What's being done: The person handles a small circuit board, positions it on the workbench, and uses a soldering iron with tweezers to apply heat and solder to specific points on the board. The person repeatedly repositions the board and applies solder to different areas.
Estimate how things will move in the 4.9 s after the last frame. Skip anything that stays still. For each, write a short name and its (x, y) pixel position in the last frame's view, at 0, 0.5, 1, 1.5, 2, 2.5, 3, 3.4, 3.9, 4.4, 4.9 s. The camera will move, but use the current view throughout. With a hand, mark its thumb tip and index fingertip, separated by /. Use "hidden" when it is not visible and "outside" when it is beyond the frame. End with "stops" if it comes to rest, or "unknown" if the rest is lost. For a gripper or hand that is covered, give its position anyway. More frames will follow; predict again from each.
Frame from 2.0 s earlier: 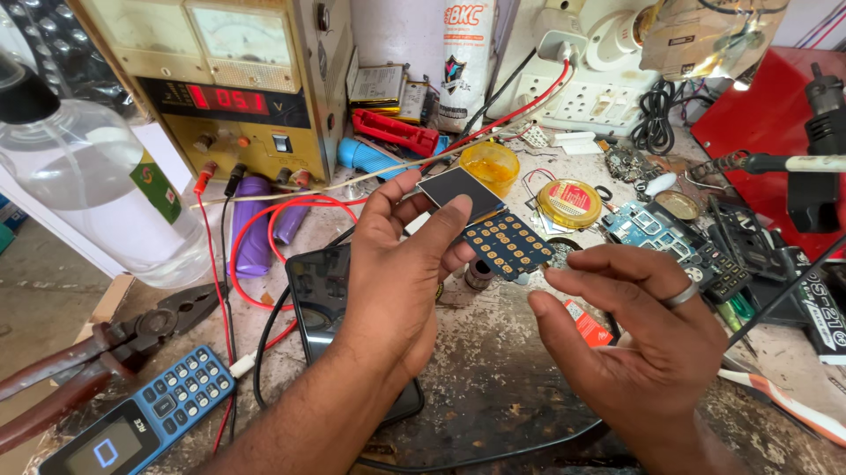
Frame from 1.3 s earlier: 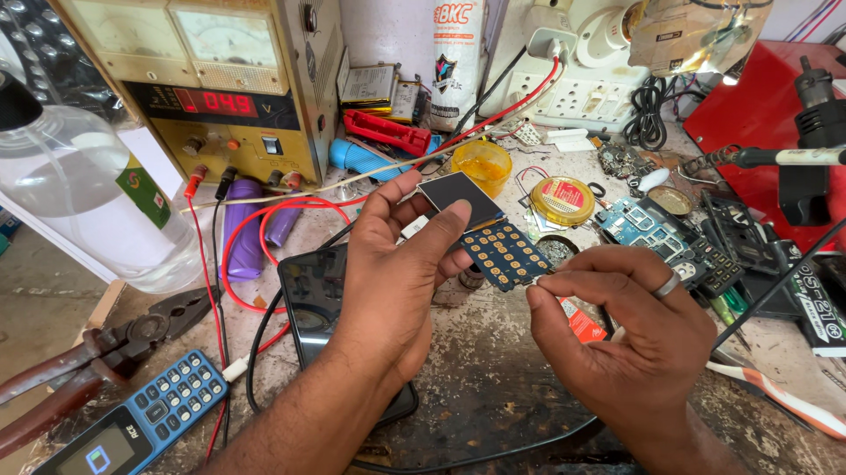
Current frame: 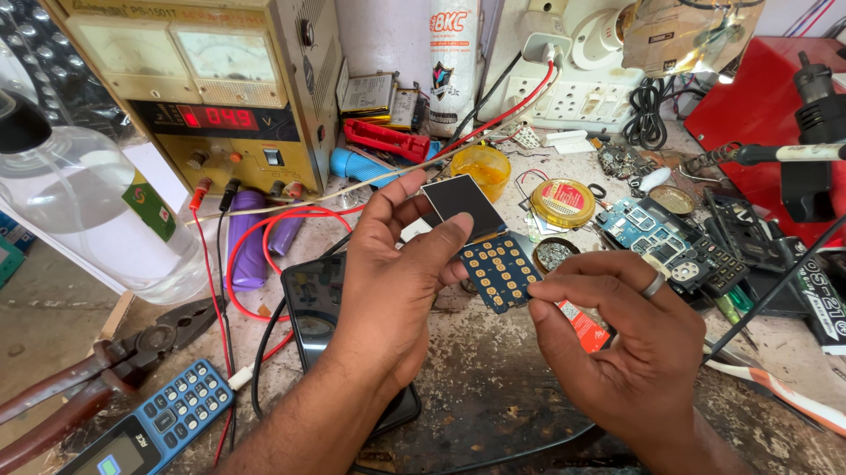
blue phone circuit board with screen: (482, 240) (484, 241) (481, 241) (480, 242) (481, 246) (527, 238) (521, 265) (543, 273) (544, 277) (553, 288) (562, 299)
left hand: (460, 224)/(430, 178) (461, 227)/(429, 175) (458, 223)/(430, 175) (458, 224)/(428, 175) (459, 217)/(439, 185) (501, 236)/(495, 205) (542, 283)/(536, 223) (533, 282)/(555, 250) (530, 282)/(552, 257) (527, 295)/(562, 265) (533, 304)/(571, 279)
right hand: (536, 303)/(543, 280) (544, 311)/(545, 285) (516, 336)/(528, 288) (532, 320)/(534, 294) (536, 315)/(532, 293) (594, 270)/(585, 252) (590, 266)/(575, 249) (582, 307)/(588, 259) (582, 301)/(588, 279) (575, 291)/(594, 271) (584, 305)/(599, 287)

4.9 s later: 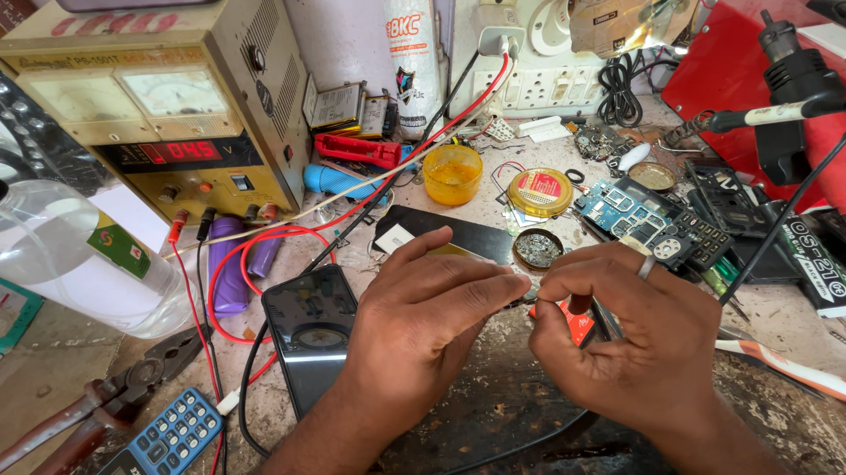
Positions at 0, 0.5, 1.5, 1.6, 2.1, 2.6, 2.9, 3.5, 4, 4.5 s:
blue phone circuit board with screen: (516, 302) (479, 278) (484, 288) (484, 288) (489, 292) (496, 303) (493, 306) (491, 304) (479, 287) (510, 286)
left hand: (491, 309)/(520, 282) (489, 284)/(493, 257) (496, 295)/(501, 262) (496, 293)/(502, 265) (491, 291)/(490, 245) (485, 280)/(496, 250) (490, 290)/(500, 260) (494, 291)/(498, 263) (499, 294)/(492, 261) (504, 306)/(497, 263)
right hand: (543, 305)/(552, 286) (527, 316)/(546, 248) (520, 315)/(529, 271) (523, 312)/(531, 270) (526, 308)/(534, 248) (529, 292)/(536, 232) (526, 298)/(531, 244) (525, 300)/(529, 252) (530, 306)/(531, 252) (537, 307)/(535, 259)

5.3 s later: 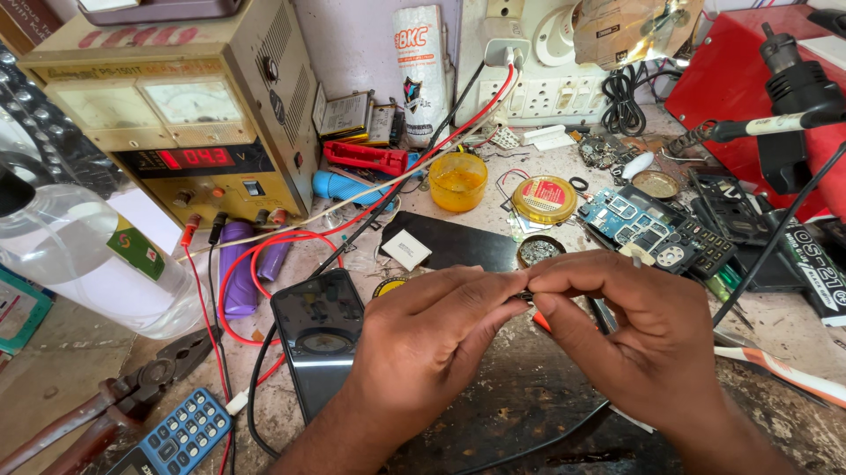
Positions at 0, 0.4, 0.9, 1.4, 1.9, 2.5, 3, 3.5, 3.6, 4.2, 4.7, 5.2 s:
blue phone circuit board with screen: (522, 297) (526, 300) (532, 308) (495, 294) (506, 316) (499, 321) (500, 314) (501, 311) (500, 301) (501, 317) (502, 323) (506, 298)
left hand: (518, 313)/(518, 271) (522, 319)/(519, 275) (529, 325)/(525, 292) (509, 297)/(505, 269) (505, 296)/(503, 272) (511, 304)/(507, 274) (507, 297)/(506, 268) (517, 307)/(512, 272) (512, 306)/(511, 270) (511, 304)/(511, 271) (512, 310)/(515, 266) (528, 322)/(525, 254)
right hand: (543, 301)/(541, 283) (547, 299)/(537, 281) (553, 299)/(565, 269) (560, 297)/(544, 256) (556, 303)/(549, 269) (545, 297)/(535, 274) (544, 292)/(534, 261) (538, 290)/(529, 268) (539, 288)/(531, 264) (542, 300)/(533, 269) (547, 291)/(543, 259) (564, 274)/(563, 229)

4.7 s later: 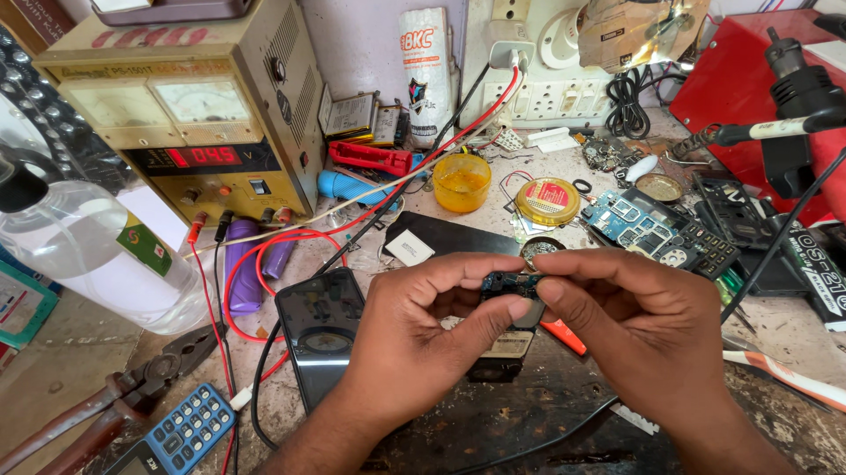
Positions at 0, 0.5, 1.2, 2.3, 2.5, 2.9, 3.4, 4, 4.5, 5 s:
blue phone circuit board with screen: (506, 325) (510, 300) (479, 368) (518, 267) (534, 254) (543, 248) (511, 219) (516, 215) (533, 227) (519, 230)
left hand: (516, 311)/(520, 268) (532, 323)/(530, 256) (492, 379)/(489, 321) (510, 242)/(451, 187) (541, 313)/(540, 253) (540, 337)/(539, 254) (514, 304)/(508, 224) (512, 314)/(487, 219) (517, 326)/(503, 231) (519, 317)/(513, 235)
right hand: (551, 294)/(547, 262) (568, 277)/(568, 232) (565, 272)/(535, 256) (557, 276)/(565, 197) (572, 273)/(592, 195) (578, 281)/(611, 190) (580, 282)/(580, 249) (543, 303)/(551, 281) (547, 312)/(552, 297) (556, 323)/(566, 303)

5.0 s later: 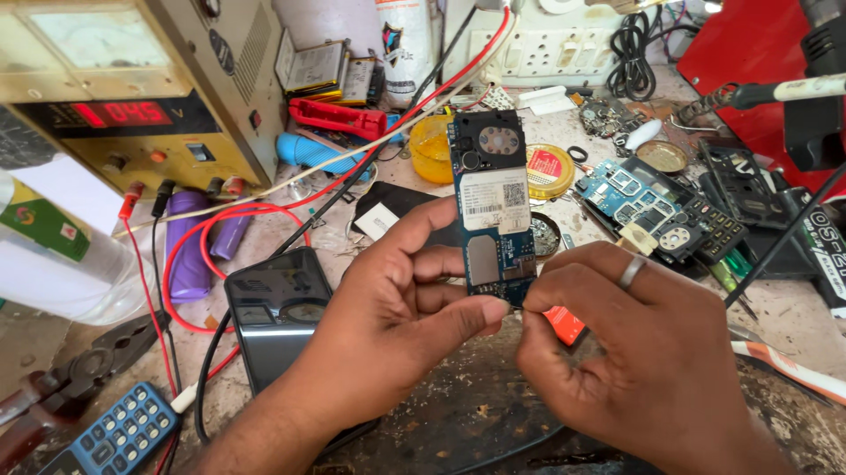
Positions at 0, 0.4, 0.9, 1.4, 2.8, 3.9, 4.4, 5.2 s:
blue phone circuit board with screen: (494, 207) (471, 205) (467, 199) (468, 202) (453, 201) (464, 175) (495, 203) (453, 194)
left hand: (490, 312)/(488, 212) (475, 305)/(464, 206) (468, 305)/(447, 198) (469, 307)/(448, 200) (472, 292)/(439, 192) (472, 292)/(413, 183) (483, 304)/(444, 200) (470, 291)/(407, 182)
right hand: (534, 319)/(546, 297) (529, 321)/(522, 278) (511, 318)/(507, 286) (510, 320)/(501, 277) (527, 300)/(528, 272) (521, 286)/(518, 252) (511, 299)/(516, 269) (525, 309)/(531, 300)

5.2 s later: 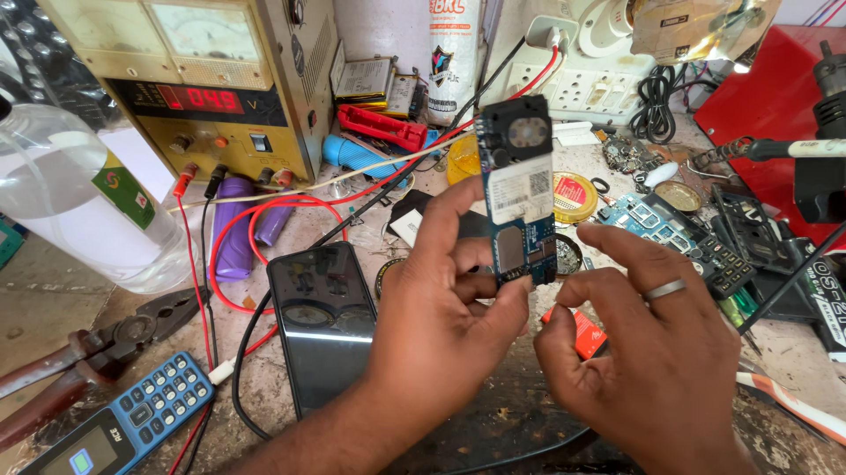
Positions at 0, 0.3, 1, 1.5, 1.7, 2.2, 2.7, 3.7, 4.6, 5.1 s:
blue phone circuit board with screen: (518, 194) (511, 190) (521, 177) (528, 209) (547, 253) (550, 332) (548, 323) (558, 317) stops
black metal tweezers: (612, 323) (612, 323) (612, 323) (612, 323) (612, 323) (612, 323) (612, 323) (571, 272) (469, 276) (458, 283)
soldering iron: (794, 149) (794, 149) (794, 149) (794, 149) (794, 149) (794, 149) (794, 149) (794, 149) (816, 141) (750, 369)
left hand: (523, 282)/(475, 180) (524, 279)/(481, 183) (527, 280)/(470, 169) (518, 294)/(506, 198) (529, 321)/(517, 229) (511, 368)/(535, 309) (509, 353)/(536, 285) (578, 350)/(586, 335) (495, 352)/(502, 311) (491, 356)/(489, 341)
right hand: (568, 306)/(578, 296) (584, 301)/(599, 293) (579, 306)/(591, 281) (567, 334)/(564, 299) (598, 333)/(583, 310) (606, 399)/(597, 369) (635, 347)/(647, 330) (568, 378)/(595, 365) (769, 191)/(799, 175) (749, 456)/(759, 454)

